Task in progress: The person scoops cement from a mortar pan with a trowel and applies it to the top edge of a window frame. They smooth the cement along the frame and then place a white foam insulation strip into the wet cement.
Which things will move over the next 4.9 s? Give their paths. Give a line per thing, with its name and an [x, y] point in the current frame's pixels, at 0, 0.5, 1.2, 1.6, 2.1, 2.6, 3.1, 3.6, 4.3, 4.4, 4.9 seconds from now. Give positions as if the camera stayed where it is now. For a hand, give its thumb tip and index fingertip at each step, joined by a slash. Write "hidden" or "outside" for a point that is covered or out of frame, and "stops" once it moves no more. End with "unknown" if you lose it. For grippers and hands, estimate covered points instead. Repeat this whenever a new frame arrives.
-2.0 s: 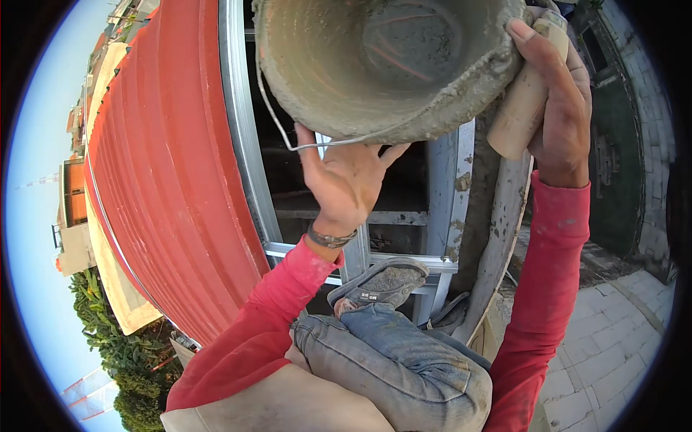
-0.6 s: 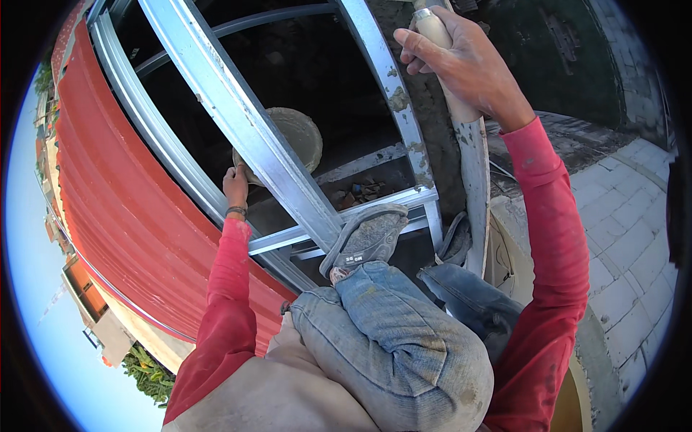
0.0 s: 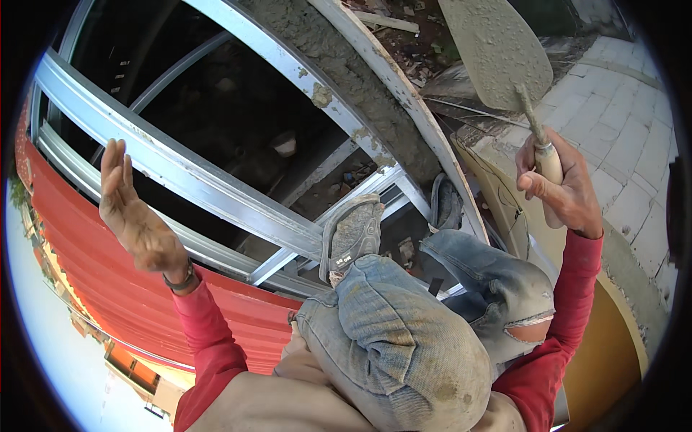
wooden-handled trowel: [521, 95] [568, 246] [587, 212] [585, 202] [574, 192] [362, 23] [349, 60] [360, 70] [360, 66] [361, 73] [408, 130]
left hand: [140, 278]/[111, 162] [263, 137]/[259, 112] [351, 105]/[283, 99] [389, 126]/[352, 86] [335, 316]/[355, 285] [188, 124]/[177, 123] stops
right hand: [520, 184]/[531, 164] [540, 279]/[539, 274] [568, 243]/[562, 241] [566, 234]/[560, 230] [556, 226]/[557, 218] [419, 118]/[420, 57] [364, 128]/[366, 95] [386, 146]/[404, 136] [358, 102]/[372, 98] [360, 112]/[376, 105] [404, 164]/[420, 152]

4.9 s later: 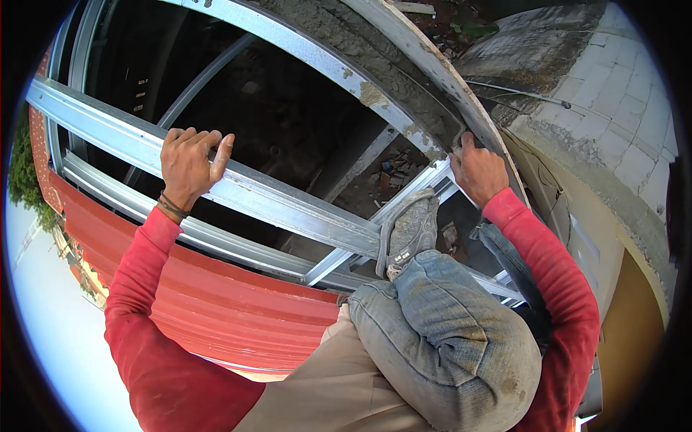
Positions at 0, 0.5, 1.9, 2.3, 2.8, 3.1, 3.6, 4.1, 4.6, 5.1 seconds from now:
wooden-handled trowel: [454, 121] [440, 128] [440, 128] [440, 128] [440, 128] [440, 128] [440, 128] [439, 132] [559, 244] [473, 193]
left hand: [231, 136]/[216, 140] [225, 139]/[211, 145] [221, 142]/[203, 153] [246, 157]/[230, 155] [262, 155]/[246, 159] [260, 149]/[248, 146] [269, 158]/[255, 152] [270, 158]/[256, 153] [271, 160]/[257, 160] [269, 147]/[256, 149]
right hand: [453, 155]/[468, 142] [459, 222]/[465, 232] [449, 164]/[435, 157] [474, 192]/[467, 189] [469, 181]/[460, 183] [468, 185]/[461, 192] [477, 183]/[472, 189] [455, 172]/[461, 162] [531, 252]/[547, 244] [461, 202]/[468, 186]

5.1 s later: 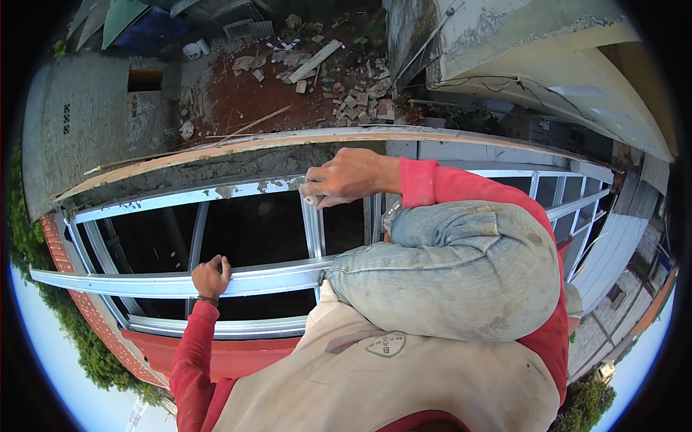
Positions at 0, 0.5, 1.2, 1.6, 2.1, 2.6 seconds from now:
wooden-handled trowel: [311, 194] [456, 168] hidden hidden hidden hidden
left hand: [223, 257]/[222, 263] [223, 265]/[211, 257] [409, 32]/outside unknown
right hand: [322, 205]/[314, 191] [442, 189]/[438, 186] [433, 277]/[430, 278] [437, 299]/[441, 318] [434, 296]/[432, 312] [435, 296]/[433, 305]

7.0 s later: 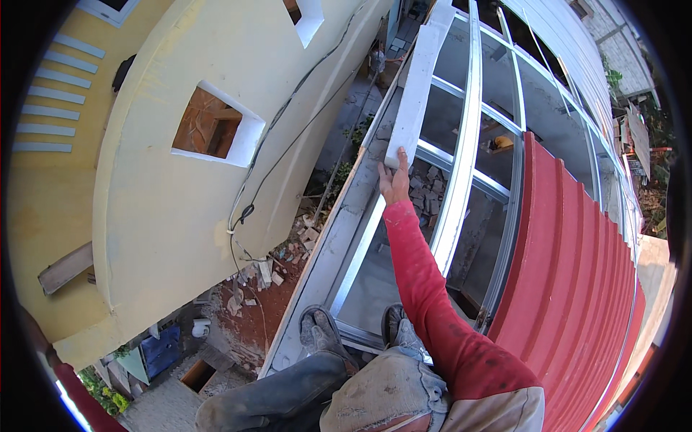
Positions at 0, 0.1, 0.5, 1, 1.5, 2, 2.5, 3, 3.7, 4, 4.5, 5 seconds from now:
long white block: [411, 106] [420, 110] [413, 128] [395, 122] [418, 238] [97, 247] hidden outside outside outside outside outside
right hand: [404, 151]/[402, 153] [407, 160]/[404, 161] [377, 218]/[369, 208] [423, 219]/[388, 219] [453, 228]/[428, 211] [196, 295]/[208, 202] outside/[157, 427] outside outside outside outside outside

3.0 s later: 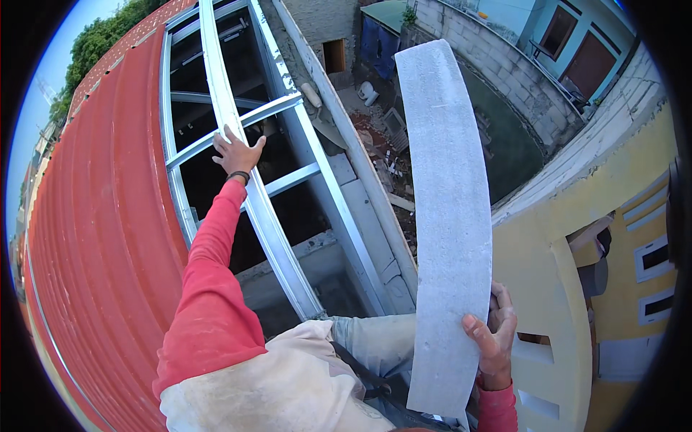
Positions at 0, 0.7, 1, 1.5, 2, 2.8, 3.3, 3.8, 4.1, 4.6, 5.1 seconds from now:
long white block: [452, 227] [348, 92] [342, 95] [352, 107] [351, 105] [332, 114] [342, 120] [336, 116] [339, 124] [334, 129] [337, 117]
left hand: [267, 139]/[228, 128] [254, 154]/[221, 147] [253, 159]/[220, 153] [256, 159]/[221, 155] [258, 165]/[223, 157] [223, 60]/[197, 69] [220, 62]/[198, 66] [221, 65]/[198, 70] [219, 53]/[198, 61] stops
right hand: [466, 318]/[482, 277] [358, 126]/[387, 109] [346, 124]/[373, 103] [347, 131]/[373, 106] [352, 138]/[375, 110] [352, 156]/[375, 130] [347, 145]/[376, 125] [339, 132]/[364, 113] [342, 140]/[367, 120] [342, 142]/[369, 124] [344, 127]/[369, 112]

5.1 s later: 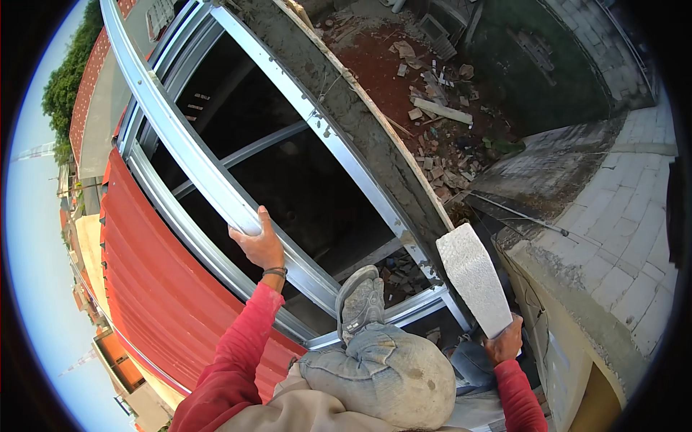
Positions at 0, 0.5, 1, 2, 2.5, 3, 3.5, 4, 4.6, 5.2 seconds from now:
thin tie wire: [330, 87] [330, 87] [320, 94] [319, 95] [325, 89] [326, 81] [324, 83] [317, 98] stops
left hand: [261, 207]/[230, 223] [291, 186]/[263, 173] [284, 82]/[286, 84] [304, 101]/[310, 93] [325, 101]/[320, 94] [323, 86]/[312, 80] [322, 72]/[321, 84] [279, 82]/[286, 86] [371, 137]/[365, 136] [310, 106]/[315, 87]

